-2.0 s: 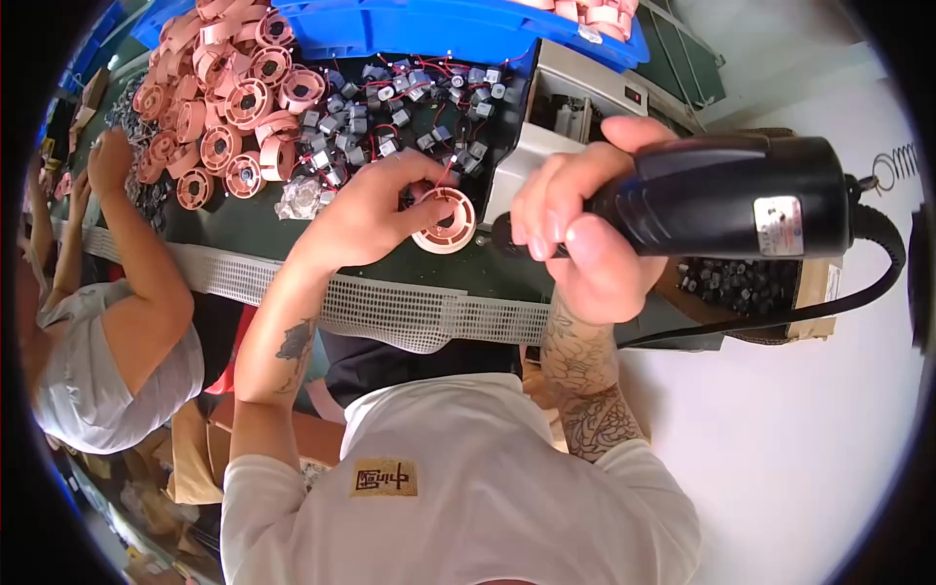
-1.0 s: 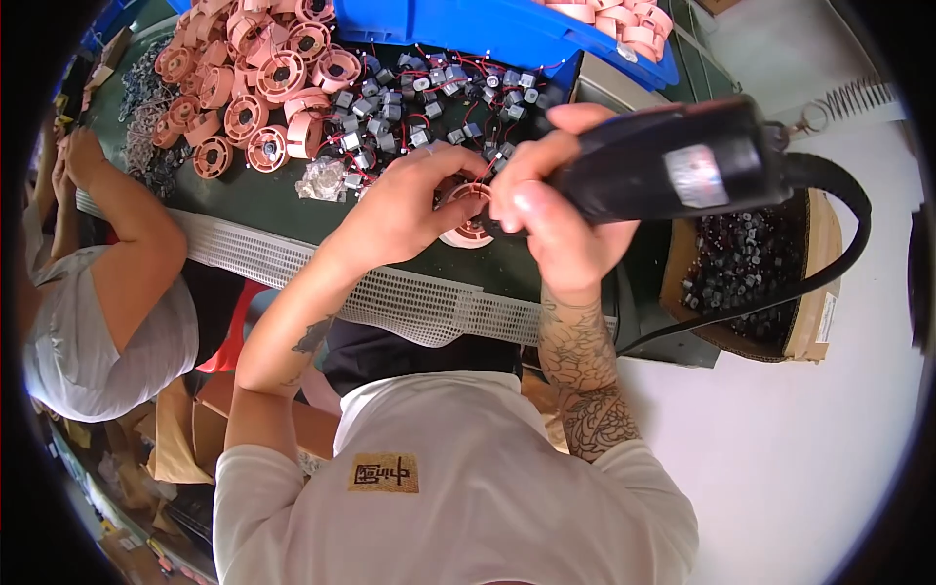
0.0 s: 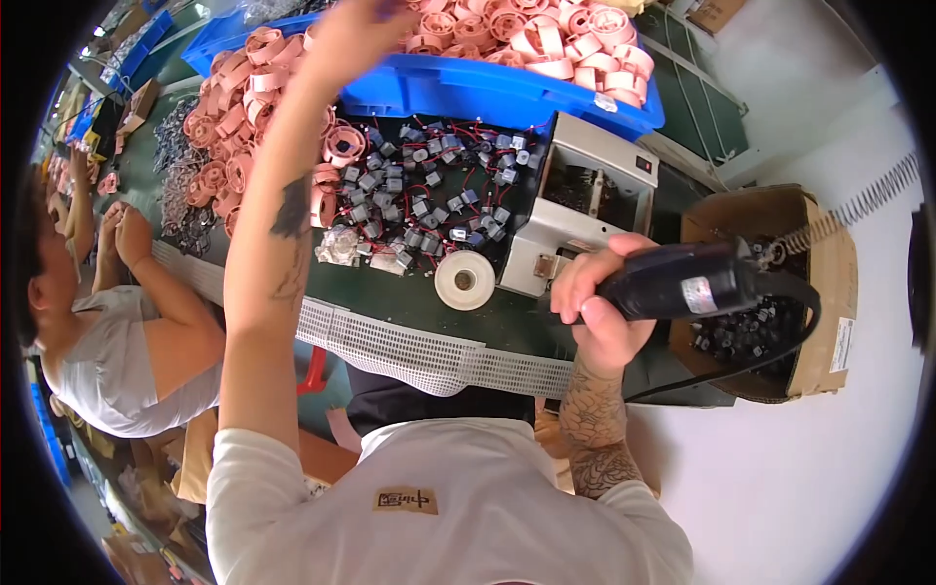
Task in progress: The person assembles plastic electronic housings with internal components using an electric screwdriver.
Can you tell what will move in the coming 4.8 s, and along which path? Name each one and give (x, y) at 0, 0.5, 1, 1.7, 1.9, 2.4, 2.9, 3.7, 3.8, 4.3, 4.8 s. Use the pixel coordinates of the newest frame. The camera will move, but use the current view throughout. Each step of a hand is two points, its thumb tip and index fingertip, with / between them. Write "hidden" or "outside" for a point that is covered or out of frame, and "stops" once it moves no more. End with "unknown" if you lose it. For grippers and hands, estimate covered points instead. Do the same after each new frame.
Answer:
black electric screwdriver: (665, 284) (658, 269) (676, 283) (679, 284) (677, 287) (681, 278) (679, 278) (685, 276) (691, 277) (712, 295) (698, 297)
pink round plastic housing: hidden (541, 37) (494, 111) (466, 277) stops
small gray motor with wires: hidden hidden hidden hidden hidden hidden (434, 199) (458, 208) (471, 246) (467, 277) (468, 280)
left hand: (413, 14)/outside (556, 40)/(546, 15) (487, 96)/(492, 86) (448, 335)/(455, 268) (432, 254)/(443, 223) (461, 194)/(467, 186) (429, 183)/(417, 172) (449, 185)/(441, 175) (461, 231)/(461, 220) (472, 261)/(497, 249) (465, 275)/(469, 253)
right hand: (590, 304)/(618, 224) (587, 284)/(613, 218) (608, 298)/(632, 223) (618, 306)/(639, 224) (618, 310)/(639, 229) (615, 296)/(635, 221) (604, 293)/(639, 219) (613, 289)/(647, 219) (618, 289)/(652, 218) (644, 297)/(677, 225) (614, 289)/(660, 231)

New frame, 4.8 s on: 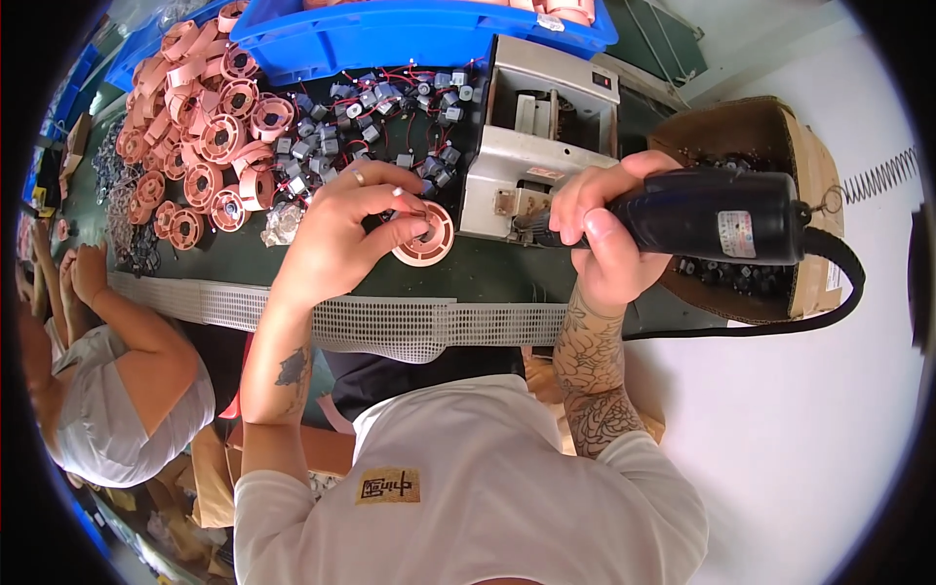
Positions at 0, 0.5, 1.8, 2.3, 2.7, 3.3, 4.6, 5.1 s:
black electric screwdriver: (689, 216) (691, 216) (568, 157) (675, 193) (660, 198) (669, 191) (672, 192) (692, 197)
pink round plastic housing: (421, 233) (421, 234) (417, 232) (213, 113) hidden hidden hidden hidden
pink round plastic housing: hidden hidden hidden hidden hidden outside (418, 232) (418, 232)
small gray motor with wires: (423, 234) (421, 237) (421, 237) (218, 111) hidden hidden hidden hidden
small gray motor with wires: hidden hidden hidden hidden hidden hidden (415, 107) (414, 232)
left hand: (419, 229)/(418, 205) (427, 230)/(418, 216) (428, 220)/(412, 198) (234, 99)/(176, 76) outside outside (398, 97)/(401, 89) (427, 190)/(432, 187)
right hand: (589, 217)/(633, 145) (579, 248)/(620, 131) (440, 210)/(454, 105) (608, 213)/(631, 124) (573, 223)/(600, 137) (592, 217)/(607, 134) (593, 217)/(609, 136) (621, 223)/(634, 132)

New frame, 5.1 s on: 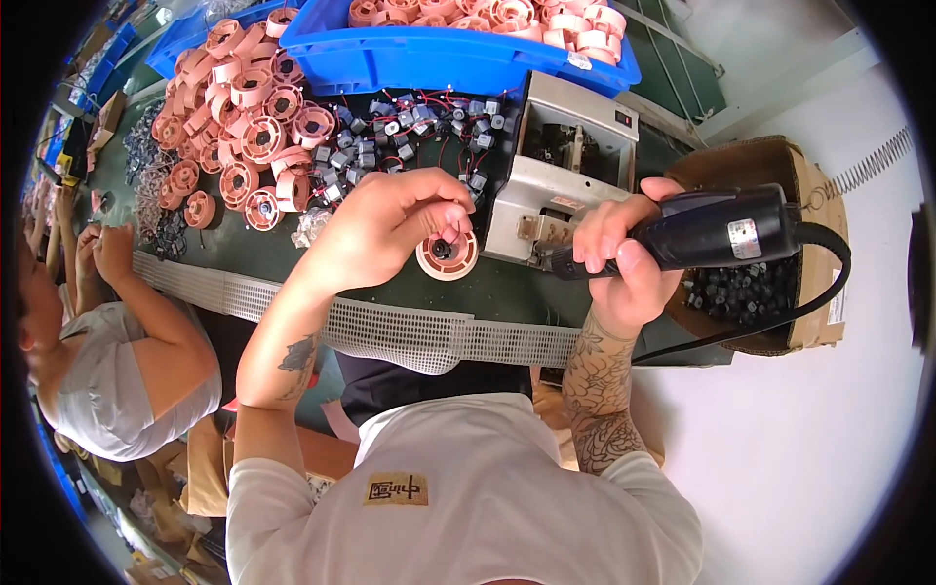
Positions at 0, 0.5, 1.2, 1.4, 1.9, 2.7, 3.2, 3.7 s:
black electric screwdriver: (698, 230) (707, 238) (681, 242) (682, 247) (611, 182) (680, 239) (672, 228) (655, 215)
pink round plastic housing: (446, 249) (448, 249) (448, 249) (449, 248) (449, 251) (409, 230) (186, 103) hidden
small gray motor with wires: (443, 247) (449, 251) (448, 252) (449, 251) (449, 253) (409, 230) hidden hidden
left hand: (459, 209)/(463, 207) (461, 244)/(471, 215) (452, 245)/(440, 226) (454, 243)/(445, 229) (459, 246)/(446, 233) (396, 225)/(396, 213) (204, 104)/(189, 92) (491, 29)/(475, 14)
right hand: (632, 251)/(649, 169) (617, 231)/(668, 162) (591, 260)/(629, 184) (577, 276)/(617, 152) (492, 220)/(514, 132) (629, 261)/(651, 152) (596, 252)/(621, 170) (582, 236)/(600, 166)

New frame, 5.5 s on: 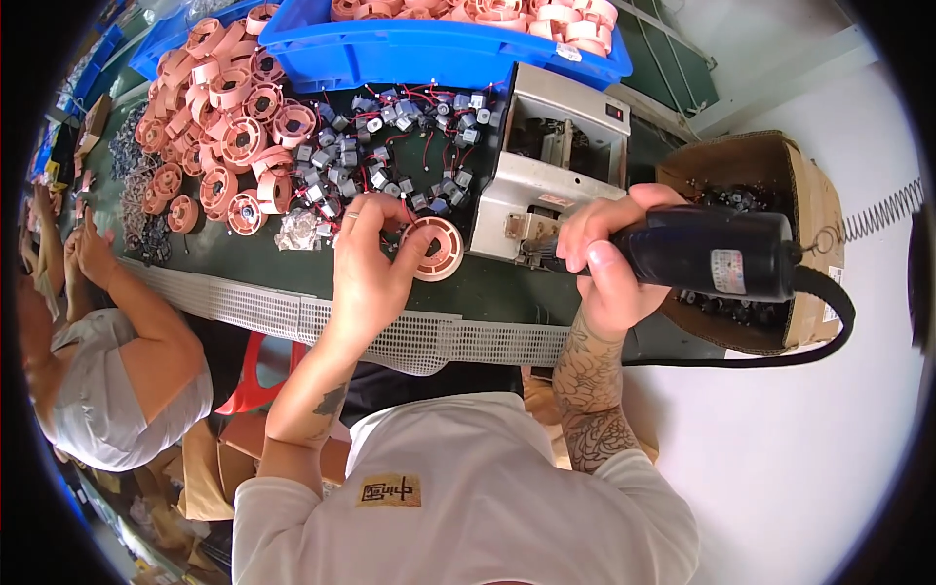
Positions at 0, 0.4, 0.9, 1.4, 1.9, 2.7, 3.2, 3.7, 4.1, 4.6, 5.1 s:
black electric screwdriver: (684, 250) (677, 241) (595, 169) (565, 179) (681, 229) (654, 219) (677, 229) (661, 223) (663, 220) (676, 228) (686, 227)
pink round plastic housing: (431, 247) (435, 248) (435, 250) (431, 250) (165, 119) hidden hidden hidden hidden hidden hidden
pink round plastic housing: hidden hidden hidden hidden hidden outside (436, 247) stops
small gray motor with wires: hidden hidden hidden hidden hidden hidden hidden hidden (428, 108) (432, 240) (429, 246)
left hand: (420, 227)/(407, 216) (436, 240)/(425, 223) (437, 243)/(422, 220) (434, 245)/(428, 223) (153, 118)/(151, 119) (531, 1)/(496, 2) (453, 273)/(422, 251) (434, 117)/(425, 99) (429, 86)/(416, 80) (426, 236)/(410, 232) (428, 229)/(413, 225)
right hand: (597, 246)/(641, 174) (568, 269)/(604, 170) (464, 216)/(490, 125) (444, 223)/(473, 141) (623, 239)/(638, 157) (569, 239)/(602, 173) (592, 254)/(616, 174) (582, 248)/(606, 169) (575, 244)/(606, 171) (603, 254)/(621, 171) (603, 245)/(636, 164)

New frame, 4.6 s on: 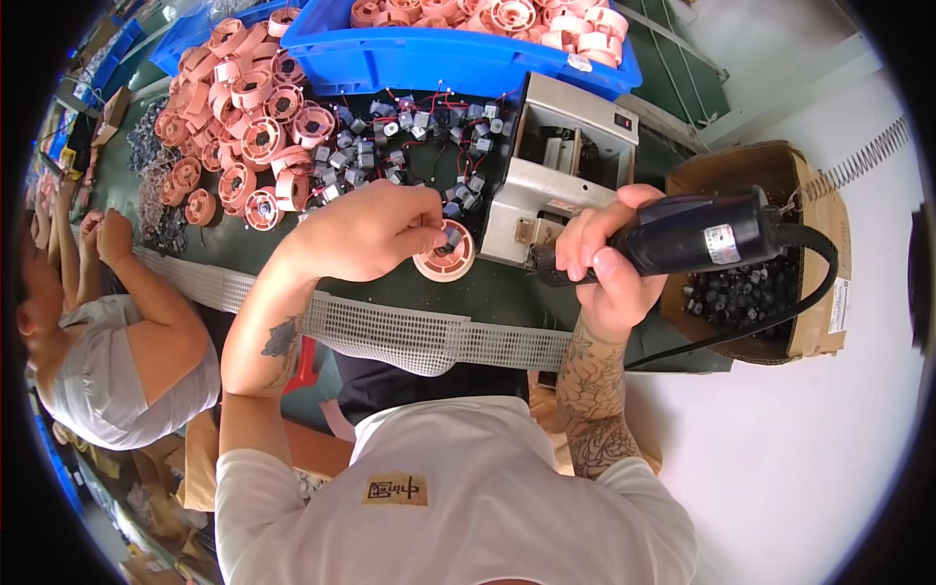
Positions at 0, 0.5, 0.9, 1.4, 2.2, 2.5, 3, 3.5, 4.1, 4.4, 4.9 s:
black electric screwdriver: (679, 234) (689, 233) (689, 253) (686, 260) (672, 249) (684, 247) (683, 252) (656, 243) (599, 203) (576, 202) (701, 254)
left hand: (438, 237)/(423, 233) (441, 230)/(426, 227) (453, 240)/(439, 220) (447, 242)/(441, 200) (450, 240)/(447, 193) (448, 242)/(445, 194) (450, 242)/(447, 197) (453, 242)/(448, 197) (460, 243)/(454, 204) (453, 241)/(452, 202) (450, 284)/(455, 235)
right hand: (607, 257)/(626, 178) (607, 250)/(641, 171) (595, 243)/(656, 181) (609, 261)/(647, 184) (586, 265)/(621, 184) (606, 240)/(643, 170) (591, 246)/(645, 181) (573, 269)/(597, 186) (489, 233)/(515, 138) (464, 233)/(478, 155) (659, 271)/(694, 162)

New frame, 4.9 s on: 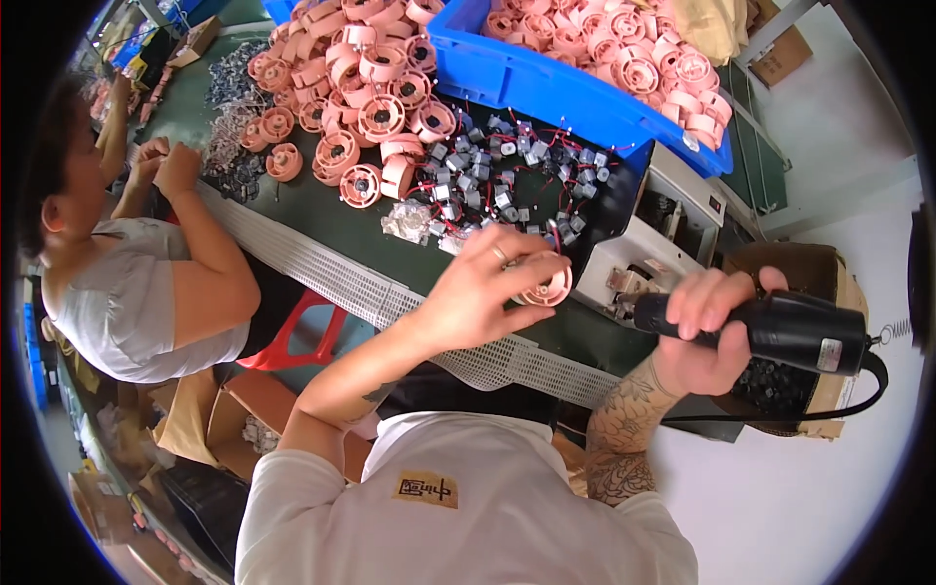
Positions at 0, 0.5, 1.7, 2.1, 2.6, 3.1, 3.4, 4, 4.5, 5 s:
black electric screwdriver: (768, 328) (748, 313) (751, 315) (748, 316) (767, 332) (752, 326) (744, 327) (735, 275) (696, 250) (685, 240)
pink round plastic housing: (543, 278) (308, 38) hidden hidden hidden hidden hidden hidden hidden hidden
pink round plastic housing: hidden hidden (638, 170) (575, 277) (575, 277) (572, 276) (566, 276) (548, 274) stops
left hand: (539, 307)/(562, 266) (322, 25)/(292, 23) (610, 143)/(608, 139) (547, 274)/(564, 261) (544, 122)/(541, 118) (537, 265)/(553, 255) (533, 265)/(550, 254) (528, 273)/(527, 239) (535, 274)/(534, 249) (533, 272)/(527, 252)
right hand: (738, 334)/(776, 257) (700, 317)/(727, 255) (701, 317)/(726, 259) (679, 322)/(720, 263) (715, 324)/(751, 273) (685, 307)/(731, 260) (675, 313)/(719, 264) (627, 273)/(679, 197) (589, 258)/(629, 198) (589, 250)/(630, 190)

